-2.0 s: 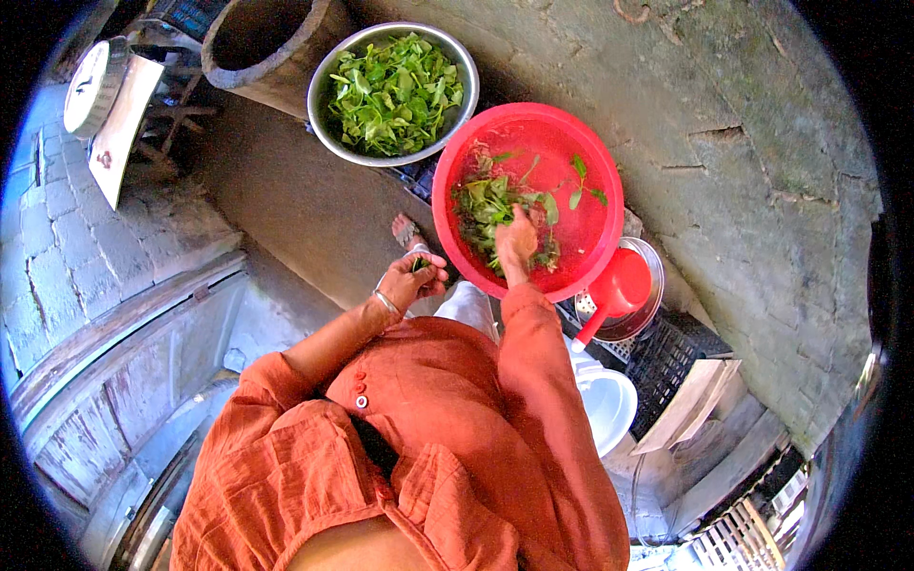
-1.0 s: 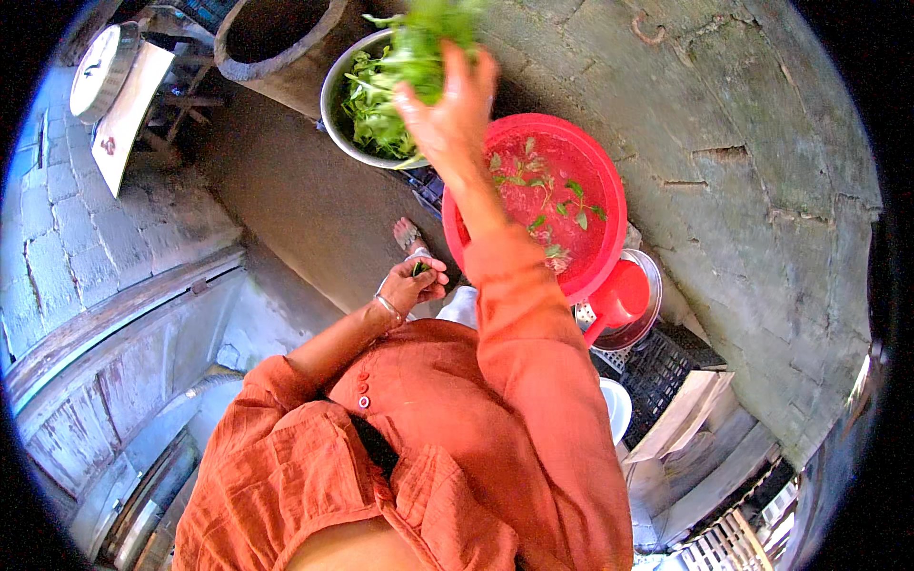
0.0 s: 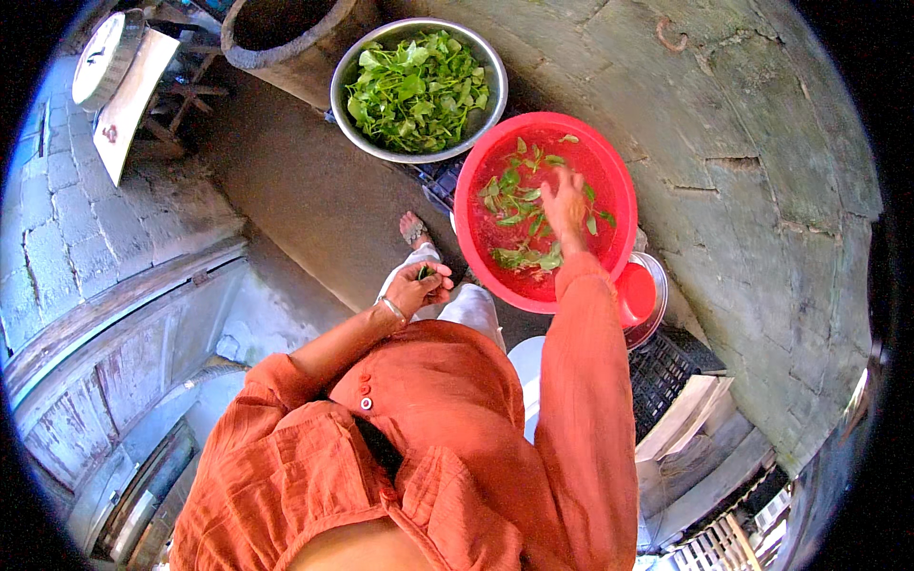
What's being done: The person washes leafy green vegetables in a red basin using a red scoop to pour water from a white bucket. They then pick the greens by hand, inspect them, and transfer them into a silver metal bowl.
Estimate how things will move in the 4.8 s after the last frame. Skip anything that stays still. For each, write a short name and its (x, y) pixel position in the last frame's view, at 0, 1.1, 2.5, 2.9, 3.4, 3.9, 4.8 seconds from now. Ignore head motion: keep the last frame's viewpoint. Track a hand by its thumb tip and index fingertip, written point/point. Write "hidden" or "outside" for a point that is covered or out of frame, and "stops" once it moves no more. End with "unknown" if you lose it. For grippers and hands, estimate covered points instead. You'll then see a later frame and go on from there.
small bunch of leafy greens: (531, 208) (550, 210) (509, 244) (558, 129) hidden hidden hidden
small wad of green leaf scraps: (426, 273) (424, 267) (439, 274) (428, 269) (420, 263) (438, 269) (447, 263)
left hand: (440, 274)/(445, 273) (437, 269)/(444, 268) (453, 278)/(459, 276) (442, 271)/(447, 271) (433, 263)/(439, 262) (452, 270)/(456, 270) (449, 236)/(459, 243)
right hand: (545, 185)/(554, 172) (536, 198)/(541, 197) (500, 238)/(502, 231) (542, 148)/(552, 142) (447, 156)/(451, 143) (490, 247)/(487, 241) (449, 85)/(453, 64)

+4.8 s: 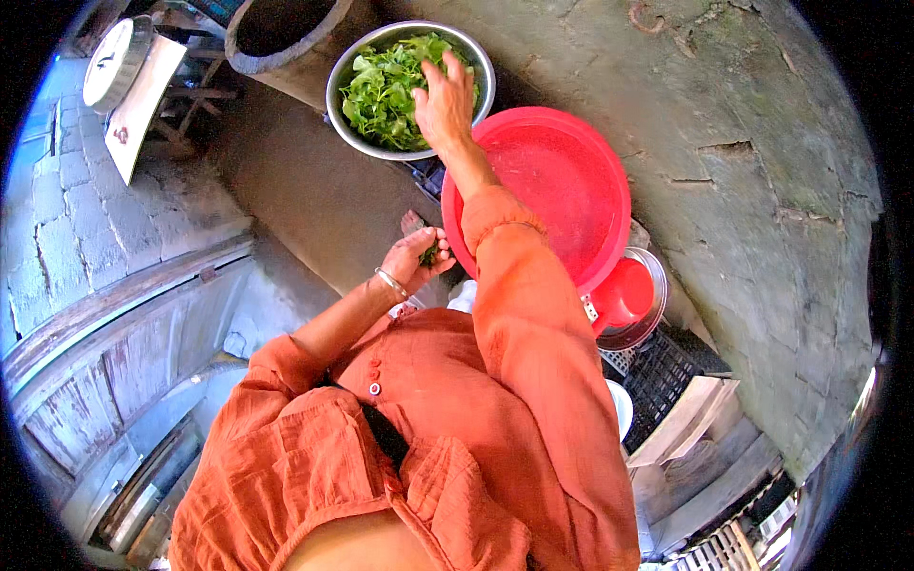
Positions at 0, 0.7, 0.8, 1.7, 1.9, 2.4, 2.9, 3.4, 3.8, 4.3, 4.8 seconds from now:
small wad of green leaf scraps: (430, 254) (473, 248) (486, 247) (545, 283) (555, 287) (576, 284) (565, 280) (586, 293) (583, 290) (590, 278) (592, 275)
left hand: (431, 228)/(442, 235) (467, 212)/(495, 226) (469, 208)/(507, 224) (537, 264)/(558, 262) (545, 266)/(567, 264) (558, 261)/(580, 269) (568, 259)/(586, 263) (588, 290)/(598, 281) (580, 286)/(586, 278) (588, 278)/(594, 268) (588, 278)/(593, 266)
right hand: (424, 83)/(427, 63) (536, 267)/(536, 257) (533, 269)/(539, 257) (552, 294)/(560, 283) (562, 297)/(571, 289) (584, 295)/(586, 290) (570, 284)/(579, 281) (593, 291)/(594, 287) (596, 289)/(593, 280) (600, 291)/(607, 278) (602, 288)/(610, 273)

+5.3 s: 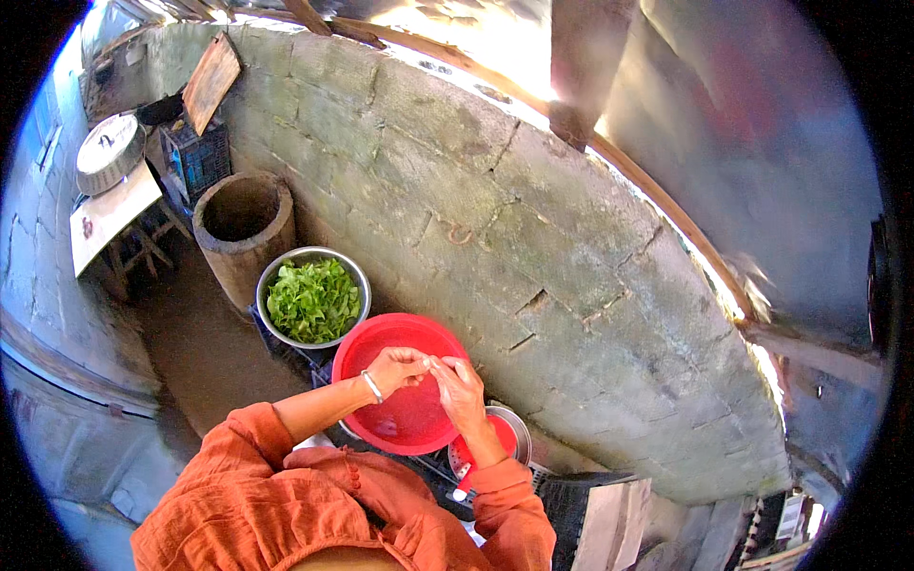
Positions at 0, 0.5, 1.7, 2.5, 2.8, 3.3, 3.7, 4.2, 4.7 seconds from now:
left hand: (425, 361)/(431, 363) (369, 311)/(378, 307) (347, 297)/(357, 297) (348, 327)/(356, 326) (367, 372)/(373, 373) (372, 388)/(380, 404) (402, 383)/(410, 390) (378, 402)/(384, 395) (339, 383)/(327, 371)
right hand: (438, 372)/(435, 361) (480, 110)/(479, 105) (514, 63)/(512, 74) (437, 153)/(445, 139) (416, 371)/(423, 374) (391, 387)/(381, 384) (408, 378)/(420, 371) (401, 396)/(403, 390) (459, 395)/(477, 395)

